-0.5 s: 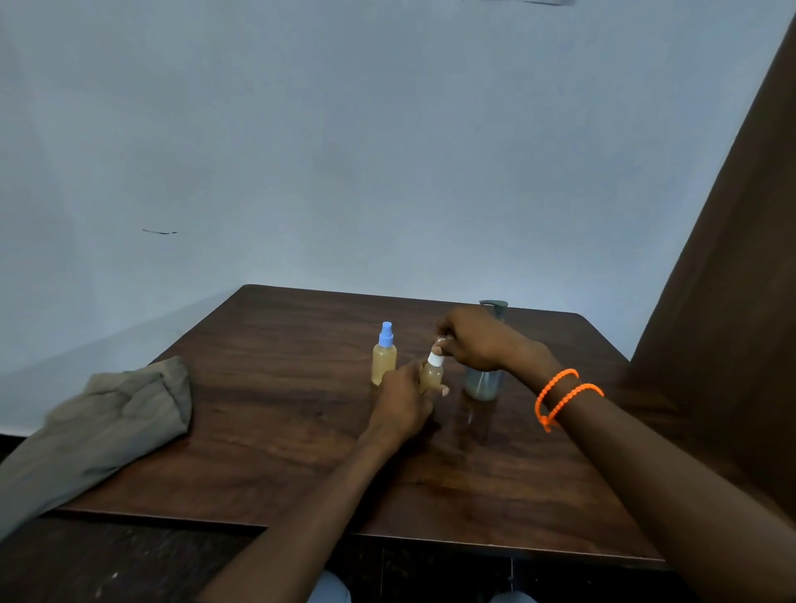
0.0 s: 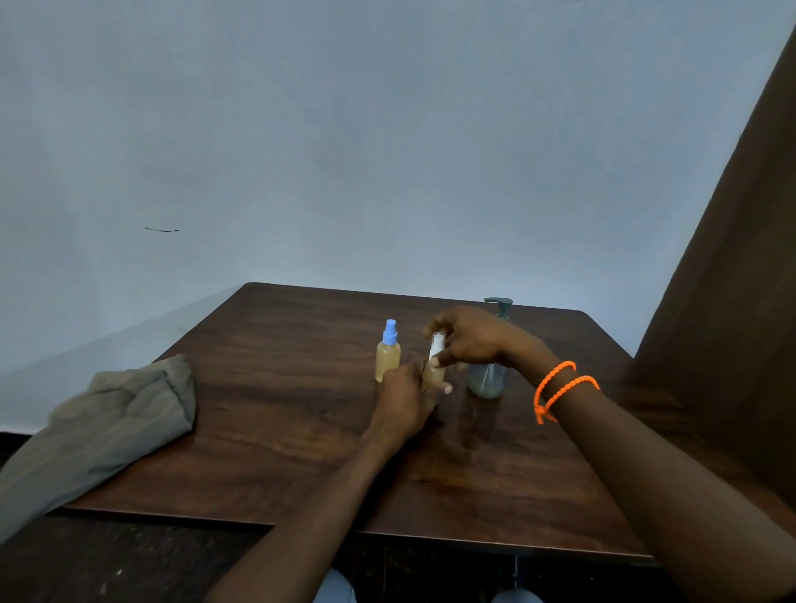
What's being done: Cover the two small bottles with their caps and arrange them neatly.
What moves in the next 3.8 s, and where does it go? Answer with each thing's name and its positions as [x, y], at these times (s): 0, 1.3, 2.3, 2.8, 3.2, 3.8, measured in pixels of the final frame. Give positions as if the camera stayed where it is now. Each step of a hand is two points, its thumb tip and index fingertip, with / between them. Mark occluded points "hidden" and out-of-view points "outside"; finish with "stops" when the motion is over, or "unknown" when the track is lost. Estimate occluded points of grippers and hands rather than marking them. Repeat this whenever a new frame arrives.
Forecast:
small spray bottle with white top: [434, 364] [443, 361] [439, 308] stops
small spray bottle with blue top: [388, 354] [388, 354] [388, 354] [388, 354] [388, 354] [401, 320]
blue-grey pump dispenser bottle: [488, 367] [488, 367] [485, 303] stops
left hand: [448, 383]/[433, 378] [455, 380]/[438, 382] [449, 324]/[436, 320] [482, 350]/[466, 326] [394, 355]/[373, 349] [398, 339]/[406, 327]
right hand: [433, 364]/[431, 343] [483, 378]/[517, 358] [465, 329]/[485, 308] [482, 347]/[507, 340] [426, 375]/[429, 360] [402, 338]/[403, 338]

